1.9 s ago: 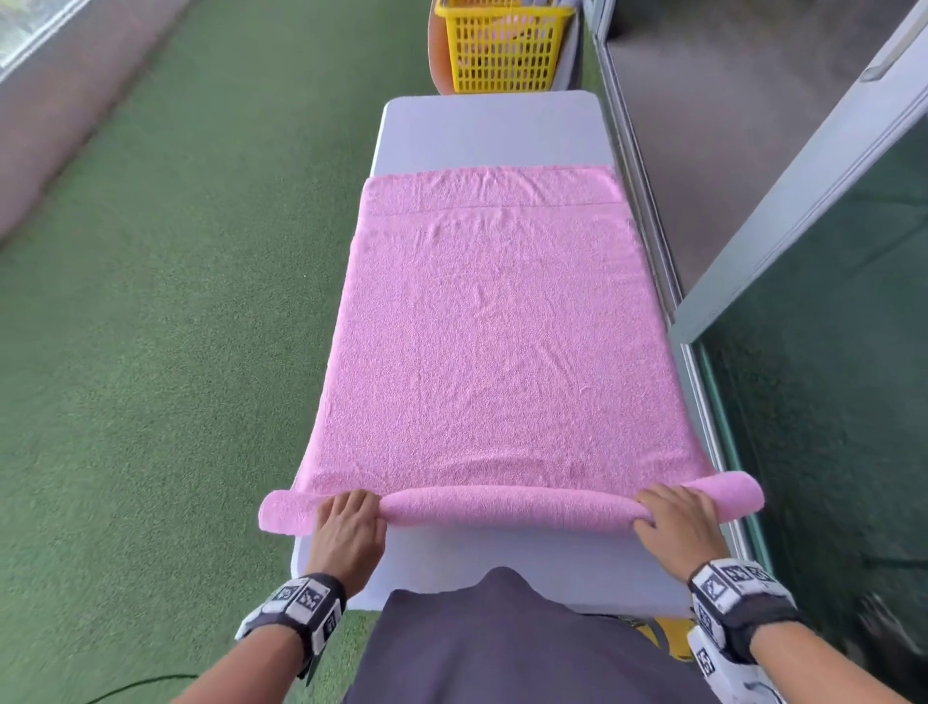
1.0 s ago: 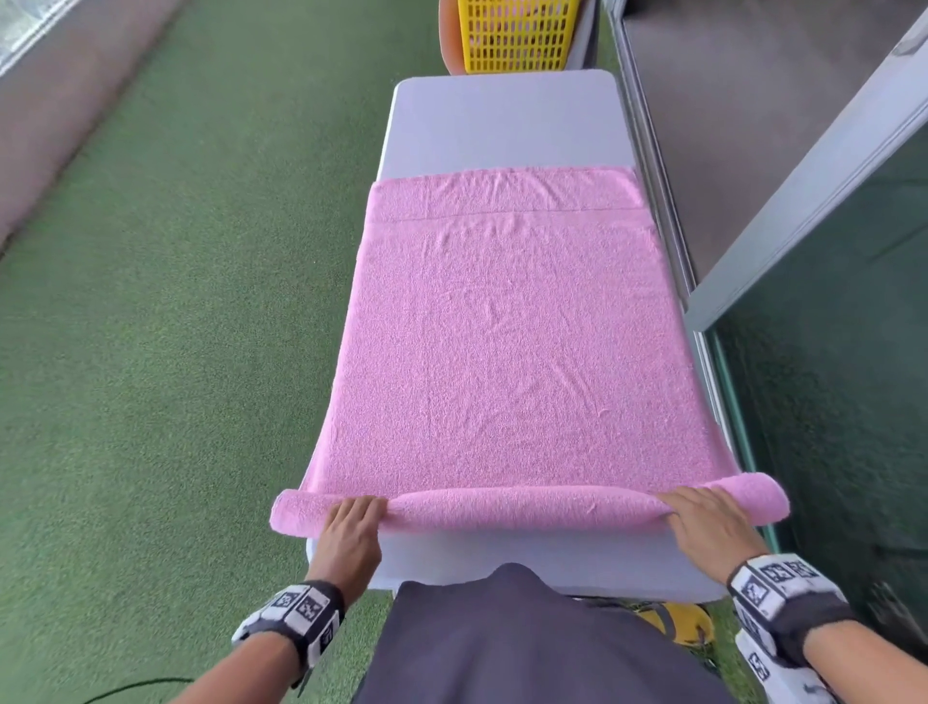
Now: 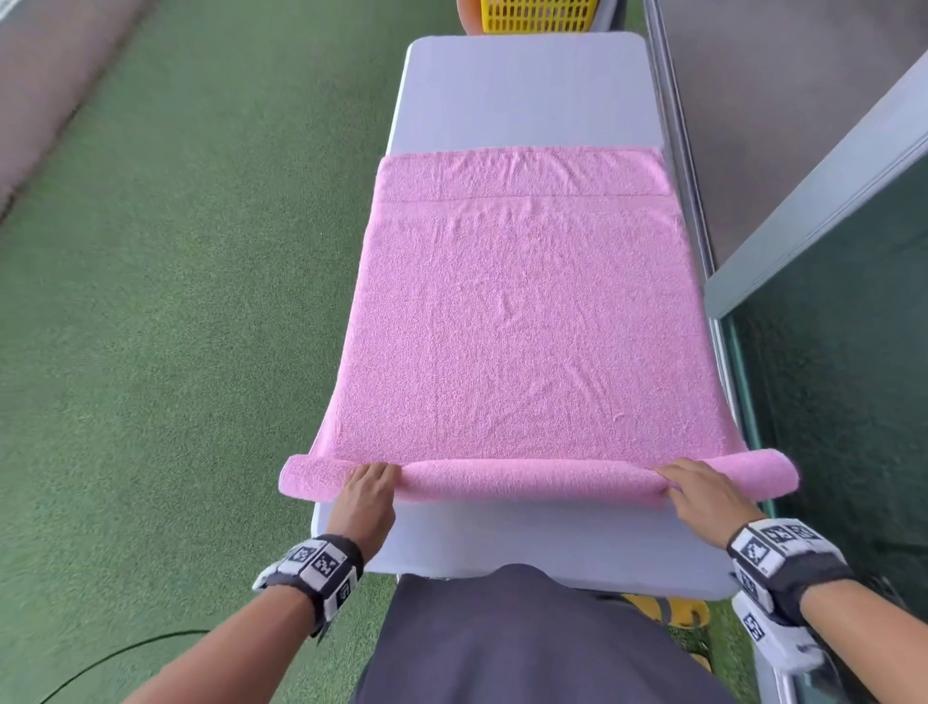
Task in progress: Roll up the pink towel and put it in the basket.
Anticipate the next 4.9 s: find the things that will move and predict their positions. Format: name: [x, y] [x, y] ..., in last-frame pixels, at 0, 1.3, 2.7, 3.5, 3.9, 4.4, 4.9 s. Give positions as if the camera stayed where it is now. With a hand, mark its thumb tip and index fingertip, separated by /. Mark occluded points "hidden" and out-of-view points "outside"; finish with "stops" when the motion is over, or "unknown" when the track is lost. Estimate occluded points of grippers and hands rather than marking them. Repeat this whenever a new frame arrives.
pink towel: [529, 331] [539, 363] [535, 372] [535, 370] [535, 384] [532, 389] [540, 386]
left hand: [371, 491]/[393, 489] [400, 517]/[433, 495] [396, 507]/[412, 501] [397, 517]/[411, 475] [391, 515]/[411, 502] [388, 489]/[409, 470] [389, 522]/[411, 485]
right hand: [675, 488]/[655, 478] [701, 566]/[688, 526] [682, 555]/[655, 514] [656, 552]/[660, 500] [673, 552]/[655, 517] [649, 498]/[663, 501] [669, 551]/[658, 505]

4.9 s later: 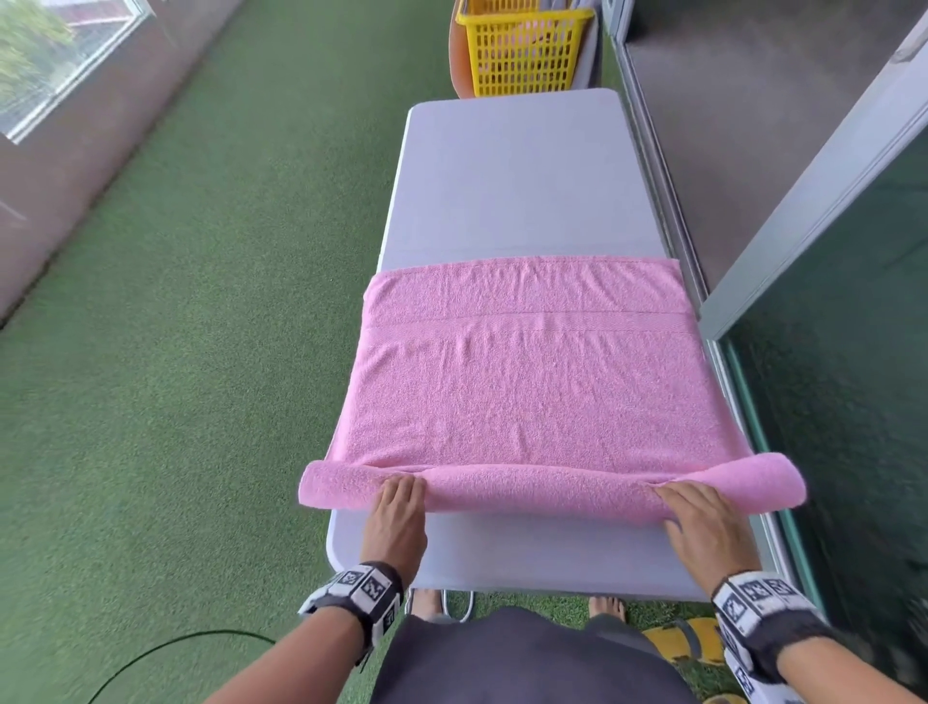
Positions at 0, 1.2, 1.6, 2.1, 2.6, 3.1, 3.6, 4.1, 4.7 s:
pink towel: [539, 395] [534, 424] [532, 425] [536, 417] [533, 394] [535, 401] [539, 419] [520, 400] [508, 493]
left hand: [401, 533]/[421, 496] [403, 563]/[414, 513] [396, 541]/[419, 528] [426, 508]/[429, 471] [432, 418]/[427, 418] [426, 414]/[421, 410] [414, 412]/[417, 395] [378, 426]/[392, 400] [481, 513]/[479, 528]
right hand: [677, 551]/[662, 505] [669, 579]/[661, 525] [673, 531]/[648, 497] [661, 519]/[648, 472] [633, 439]/[628, 414] [632, 423]/[632, 406] [642, 422]/[633, 407] [628, 454]/[643, 431] [527, 498]/[553, 513]

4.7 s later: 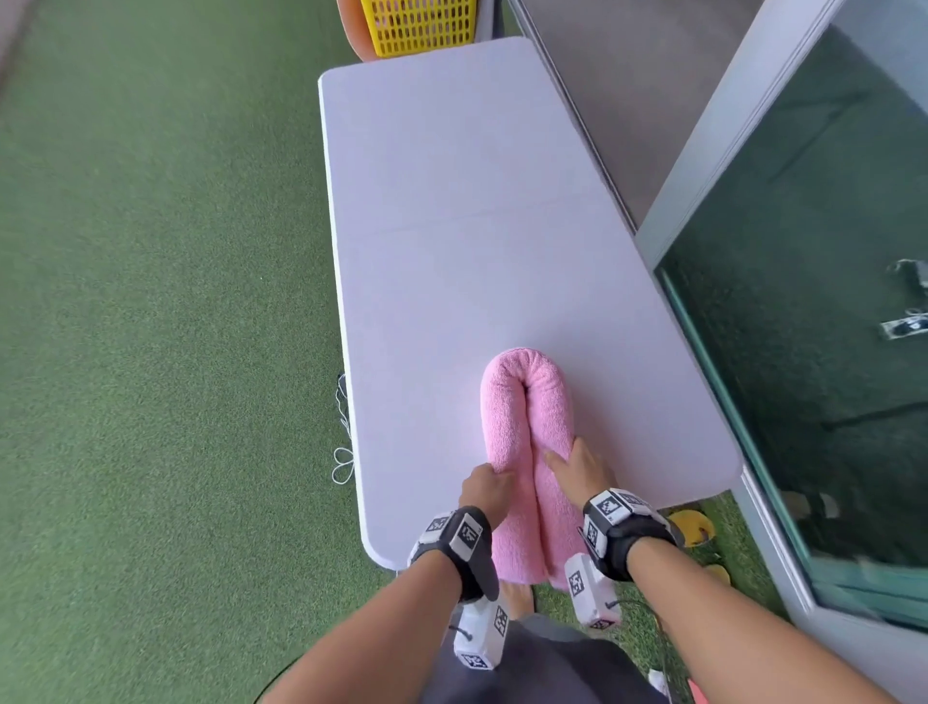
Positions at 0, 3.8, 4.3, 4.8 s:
pink towel: [528, 450] outside outside outside
right hand: [546, 450]/[570, 457] outside outside outside

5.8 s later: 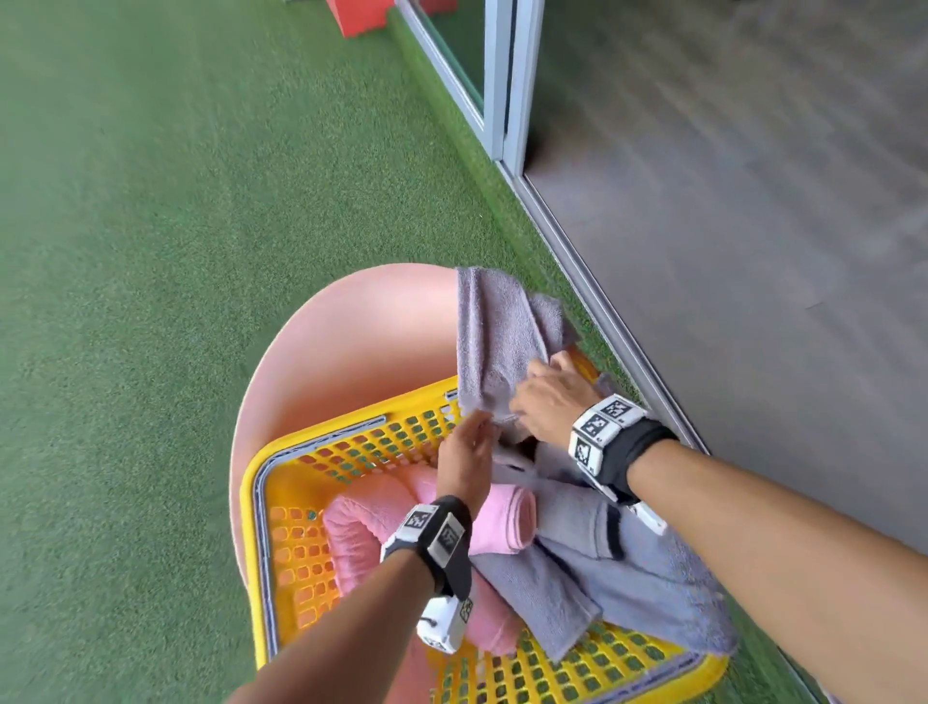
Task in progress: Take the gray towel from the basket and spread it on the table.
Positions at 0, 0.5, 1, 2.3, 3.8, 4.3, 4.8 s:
gray towel: [505, 345] [671, 231] hidden hidden hidden hidden hidden
left hand: [494, 428]/[498, 432] outside unknown
right hand: [519, 411]/[519, 416] outside unknown

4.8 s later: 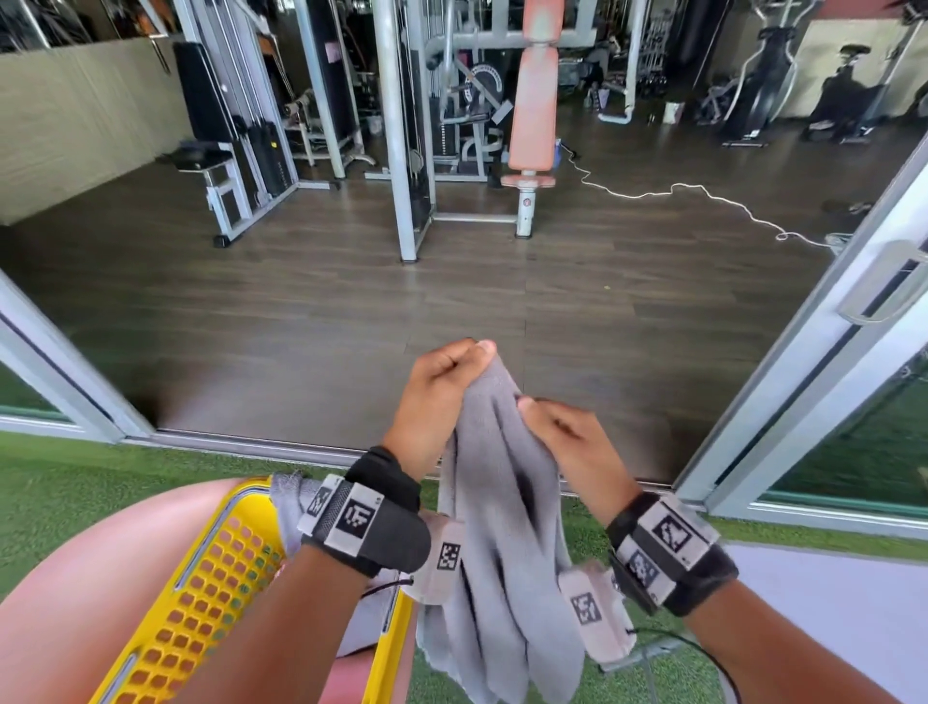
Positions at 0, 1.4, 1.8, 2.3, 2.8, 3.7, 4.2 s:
gray towel: [500, 537] [489, 525] [484, 525] [496, 516] [489, 523] [474, 533] [463, 536]
left hand: [493, 347]/[474, 383] [492, 357]/[493, 373] [489, 356]/[489, 375] [518, 365]/[519, 385] [502, 359]/[514, 379] [476, 326]/[490, 361] [443, 325]/[445, 363]
right hand: [516, 407]/[534, 443] [504, 394]/[536, 424] [512, 387]/[545, 411] [510, 334]/[526, 364] [499, 347]/[502, 345] [482, 328]/[477, 326] [508, 388]/[507, 411]

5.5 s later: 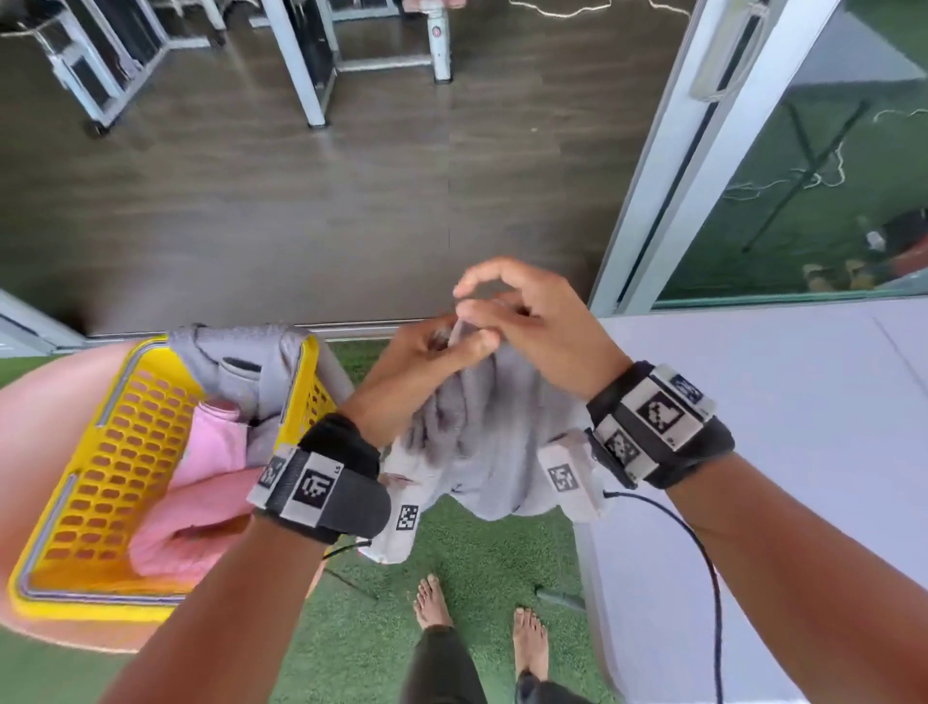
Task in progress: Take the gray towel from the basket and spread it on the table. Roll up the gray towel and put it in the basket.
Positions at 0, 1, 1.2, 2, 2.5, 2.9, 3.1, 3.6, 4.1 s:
gray towel: [490, 428] [469, 480] [489, 473] [685, 445] [708, 455] [800, 457] [897, 459] outside outside
left hand: [490, 333]/[488, 348] [437, 408]/[428, 409] [404, 526]/[389, 530] [872, 542]/[819, 515] [827, 600]/[753, 519] outside outside outside outside
right hand: [464, 307]/[461, 300] [468, 330]/[464, 334] [531, 251]/[513, 250] [769, 363]/[763, 344] [728, 447]/[711, 404] [894, 442]/[868, 401] outside outside outside

